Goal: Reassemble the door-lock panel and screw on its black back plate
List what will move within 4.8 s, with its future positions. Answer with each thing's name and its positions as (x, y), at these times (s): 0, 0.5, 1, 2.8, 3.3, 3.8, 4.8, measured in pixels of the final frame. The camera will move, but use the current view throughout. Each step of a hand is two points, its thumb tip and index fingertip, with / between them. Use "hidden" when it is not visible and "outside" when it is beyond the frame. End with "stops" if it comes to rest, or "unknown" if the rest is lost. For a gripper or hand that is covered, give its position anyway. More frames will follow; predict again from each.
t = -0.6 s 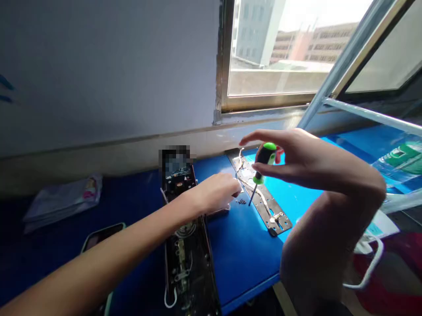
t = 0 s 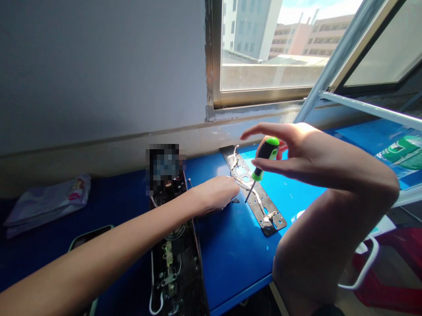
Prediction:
green and black screwdriver: (262, 162) (250, 163) (246, 163) (236, 166) (231, 167) (206, 141) (152, 146)
left hand: (227, 196)/(226, 203) (213, 190)/(214, 196) (212, 192)/(213, 197) unknown
right hand: (253, 163)/(242, 142) (243, 167)/(229, 147) (236, 165)/(224, 147) (223, 167)/(219, 147) (219, 170)/(213, 151) (193, 150)/(192, 122) (135, 157)/(141, 140)

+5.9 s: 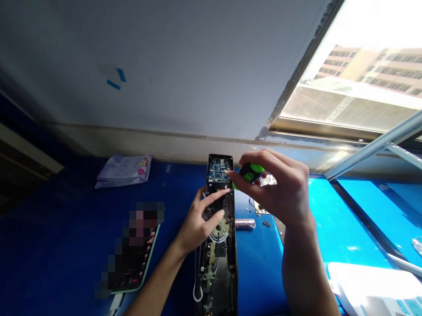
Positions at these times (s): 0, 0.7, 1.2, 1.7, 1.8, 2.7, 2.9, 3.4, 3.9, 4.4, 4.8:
green and black screwdriver: (247, 176) (246, 175) (245, 175) (247, 172) (249, 172) (252, 175) (257, 176) (260, 182) (260, 179) (262, 183) (263, 183)
right hand: (233, 173)/(238, 171) (232, 175)/(236, 170) (232, 176)/(236, 170) (230, 172)/(241, 167) (231, 168)/(244, 169) (240, 168)/(241, 167) (244, 169)/(240, 168) (249, 174)/(239, 169) (248, 175)/(243, 172) (252, 181)/(239, 165) (249, 181)/(241, 173)

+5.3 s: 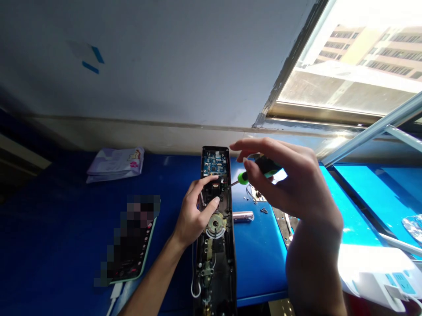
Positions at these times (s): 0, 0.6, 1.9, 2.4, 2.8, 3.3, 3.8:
green and black screwdriver: (259, 169) (256, 168) (268, 163) (299, 162) (326, 159) (331, 164) (330, 164)
left hand: (216, 197)/(217, 179) (216, 196)/(217, 178) (217, 197)/(216, 177) (231, 184)/(235, 182) (246, 179)/(254, 181) (247, 190)/(250, 201) (246, 191)/(252, 201)
right hand: (246, 166)/(232, 156) (246, 171)/(235, 154) (256, 151)/(250, 159) (282, 152)/(277, 150) (313, 144)/(311, 147) (313, 154)/(310, 150) (312, 156)/(309, 151)

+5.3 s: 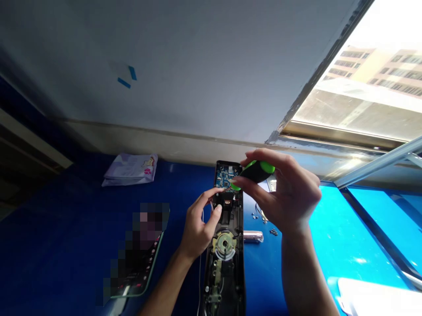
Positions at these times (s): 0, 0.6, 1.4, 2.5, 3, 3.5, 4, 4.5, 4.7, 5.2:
green and black screwdriver: (251, 175) (248, 179) (231, 180) (243, 183) (241, 182) (248, 184) (251, 185) (256, 183) (256, 182) (269, 175)
right hand: (229, 181)/(244, 161) (220, 175)/(241, 172) (202, 174)/(227, 189) (233, 175)/(212, 162) (236, 184)/(215, 158) (240, 184)/(226, 160) (236, 178)/(235, 171) (241, 177)/(240, 171) (250, 183)/(238, 159) (262, 177)/(257, 160)

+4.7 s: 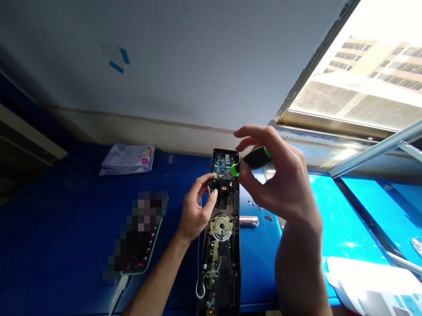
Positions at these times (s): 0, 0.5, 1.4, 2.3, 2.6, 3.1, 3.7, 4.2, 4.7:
green and black screwdriver: (250, 162) (262, 154) (357, 170) (335, 173) (332, 173) (326, 171) (268, 156) stops
left hand: (217, 191)/(215, 177) (218, 191)/(213, 173) (276, 189)/(273, 190) (251, 189)/(253, 199) (253, 191)/(256, 199) (255, 182)/(263, 188) (227, 189)/(231, 177) stops
right hand: (244, 164)/(232, 139) (256, 157)/(250, 138) (347, 172)/(356, 149) (327, 174)/(323, 157) (325, 173)/(321, 157) (316, 172)/(314, 155) (257, 157)/(256, 145) (253, 159)/(251, 150) (254, 149)/(249, 145)

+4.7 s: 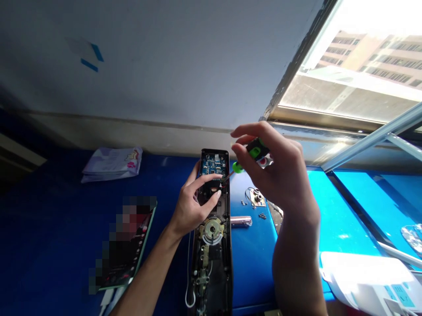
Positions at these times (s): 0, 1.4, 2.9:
green and black screwdriver: (249, 156) (256, 160) (259, 162)
right hand: (237, 149)/(231, 145) (245, 159)/(234, 143) (246, 153)/(238, 151)

